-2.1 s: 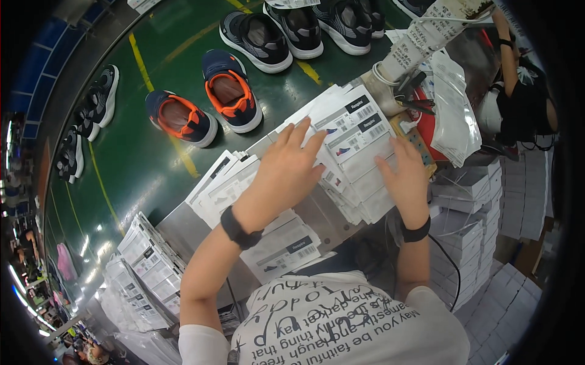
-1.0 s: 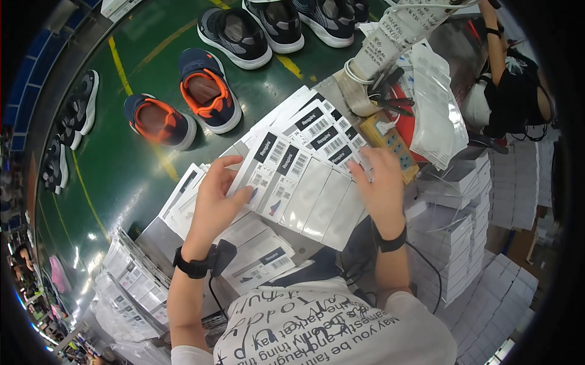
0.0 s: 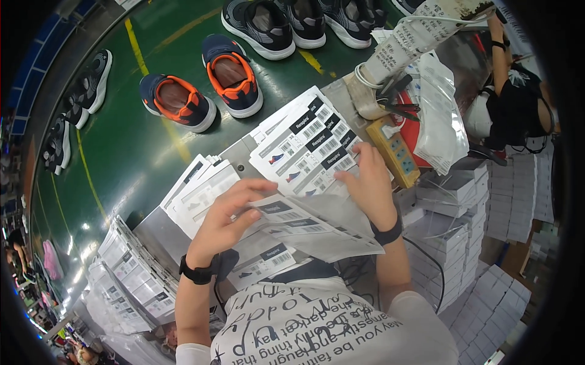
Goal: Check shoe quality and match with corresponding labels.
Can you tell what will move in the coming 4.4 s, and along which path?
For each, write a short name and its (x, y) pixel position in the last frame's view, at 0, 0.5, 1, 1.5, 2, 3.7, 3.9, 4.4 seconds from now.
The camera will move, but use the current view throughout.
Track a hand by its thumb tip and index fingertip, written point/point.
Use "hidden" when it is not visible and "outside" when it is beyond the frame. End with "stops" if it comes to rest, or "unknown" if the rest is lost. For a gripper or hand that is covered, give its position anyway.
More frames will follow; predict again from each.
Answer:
label sheet with two barcode labels: (311, 226) (334, 211) (335, 206) (327, 213) (327, 147) (321, 157) stops
barcode label with blue shoe picture: hidden hidden hidden (393, 188) (359, 343) (202, 60) stops
black striped sneaker, left: (80, 94) (80, 94) (80, 94) (80, 94) (80, 94) (155, 239) (167, 251) (169, 288)
black striped sneaker, right: (98, 79) (98, 79) (98, 79) (98, 79) (98, 79) (205, 212) (202, 223) (229, 251)
left hand: (261, 214)/(267, 206) (285, 184)/(307, 154) (293, 186)/(310, 148) (283, 187)/(299, 152) (284, 128)/(283, 101) (217, 299)/(199, 290) (203, 284)/(177, 275) (158, 256)/(149, 246)
right hand: (342, 170)/(354, 153) (355, 158)/(354, 132) (360, 165)/(353, 144) (434, 165)/(420, 173) (442, 171)/(428, 164) (242, 274)/(230, 196) (246, 255)/(228, 218) (164, 221)/(170, 216)

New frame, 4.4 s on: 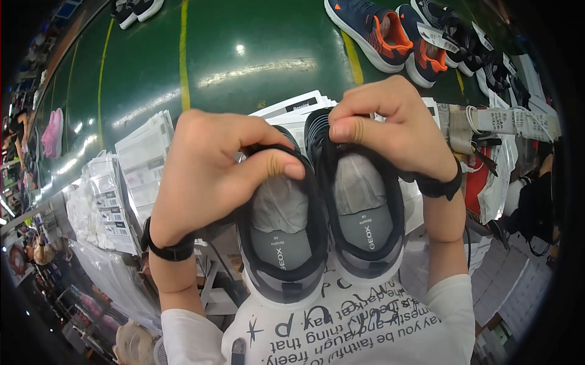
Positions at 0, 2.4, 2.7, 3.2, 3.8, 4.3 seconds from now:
black striped sneaker, left: (279, 214) (269, 61) stops
black striped sneaker, right: (358, 196) (363, 29) stops
nearly empty label backing sheet: (313, 175) (313, 175) (316, 175) (322, 173) (272, 145) (229, 135)
barcode label with black shoe picture: (321, 220) (321, 220) (322, 224) (326, 227) (329, 245) (335, 252)
left hand: (292, 167)/(282, 149) (261, 125)/(245, 108) (286, 216)/(266, 223) (296, 217)/(275, 225) (273, 217)/(271, 197) (256, 192)/(249, 179)
right hand: (334, 131)/(334, 129) (357, 167)/(365, 166) (350, 231)/(362, 232) (347, 222)/(352, 214) (351, 220)/(375, 190) (367, 292)/(373, 257)

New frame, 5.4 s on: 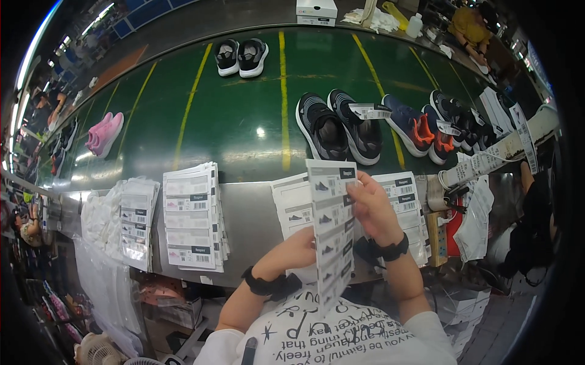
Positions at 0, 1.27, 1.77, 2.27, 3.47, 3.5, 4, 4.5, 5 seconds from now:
black striped sneaker, left: (227, 57) (227, 57) (227, 57) (238, 45) (287, 217) (288, 217) (285, 222) (282, 219) (285, 203)
black striped sneaker, right: (252, 57) (252, 57) (252, 57) (264, 55) (328, 229) (329, 228) (328, 231) (325, 215) (332, 237)
full sheet of barcode labels: (333, 233) (297, 229) (308, 189) stops
left hand: (326, 244)/(334, 227) (282, 273)/(276, 244) (234, 121)/(226, 84) (253, 75)/(249, 55) (288, 282)/(284, 263) (278, 276)/(272, 258) (272, 255)/(266, 215) (267, 266)/(264, 223) (263, 243)/(240, 198)
right hand: (349, 186)/(342, 174) (324, 275)/(343, 234) (331, 289)/(335, 250) (336, 287)/(337, 264) (324, 268)/(343, 220) (325, 267)/(345, 220) (333, 264)/(346, 226) (299, 272)/(296, 253) (340, 263)/(353, 229)

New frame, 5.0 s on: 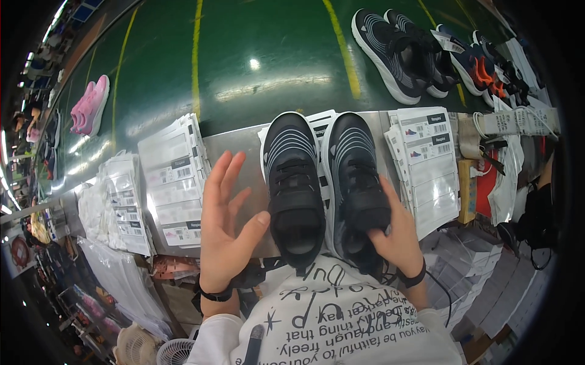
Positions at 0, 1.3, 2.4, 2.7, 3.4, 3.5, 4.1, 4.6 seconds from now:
black striped sneaker, right: (356, 190) (347, 236) (340, 242) (333, 248) (331, 249) stops
left hand: (269, 215)/(230, 154) (329, 235)/(313, 203) (313, 243)/(306, 213) (291, 256)/(284, 224) (280, 255)/(278, 224) (281, 255)/(279, 223) (280, 255)/(277, 223) (278, 251)/(279, 219)
right hand: (366, 222)/(382, 180) (375, 252)/(374, 245) (373, 255)/(373, 247) (372, 255)/(371, 246) (367, 258)/(370, 245) stops

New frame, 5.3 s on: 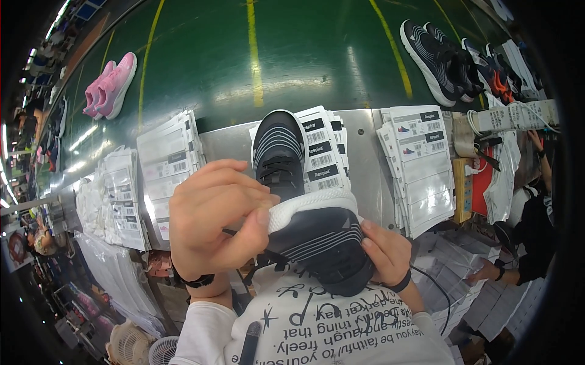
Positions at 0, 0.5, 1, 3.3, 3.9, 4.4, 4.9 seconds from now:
black striped sneaker, left: (279, 163) (279, 163) (279, 163) (274, 188) (244, 171) (254, 152) (271, 56)
black striped sneaker, right: (320, 240) (320, 242) (327, 234) (341, 166) (382, 158) (351, 149) (328, 51)
left hand: (260, 213)/(264, 205) (266, 235)/(265, 210) (264, 218)/(267, 189) (275, 224)/(267, 182) (237, 217)/(209, 142) (235, 180)/(226, 156) (271, 82)/(251, 50)
right hand: (358, 255)/(363, 237) (357, 256)/(363, 238) (356, 252)/(364, 232) (365, 212)/(358, 177) (391, 200)/(400, 138) (372, 192)/(364, 167) (337, 75)/(347, 53)

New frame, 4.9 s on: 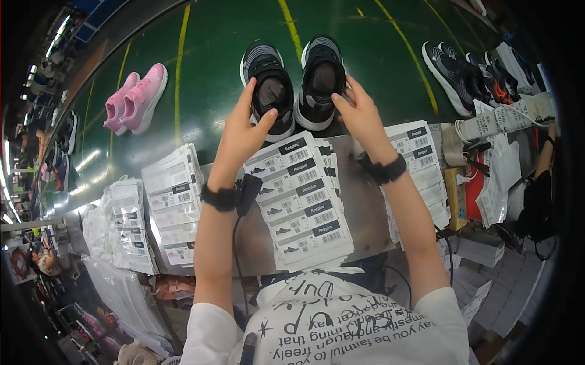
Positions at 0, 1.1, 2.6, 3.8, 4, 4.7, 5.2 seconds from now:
black striped sneaker, left: (268, 89) (316, 82) stops
black striped sneaker, right: (320, 84) (349, 75) stops
barcode label with black shoe picture: hidden hidden (301, 209) (380, 61) (366, 55) stops
pair of pink sneakers: (135, 100) (135, 100) (135, 100) (135, 100) (135, 100) (169, 81) (157, 106)
left hand: (269, 113)/(249, 83) (309, 223)/(306, 182) (285, 192)/(300, 176) (197, 117)/(186, 107) (188, 97)/(155, 86) (186, 110)/(164, 92) (152, 133)/(158, 128)
right hand: (329, 103)/(338, 80) (321, 200)/(318, 185) (321, 219)/(323, 208) (378, 89)/(380, 76) (373, 80)/(377, 68) (397, 168)/(401, 152) (375, 218)/(377, 202)

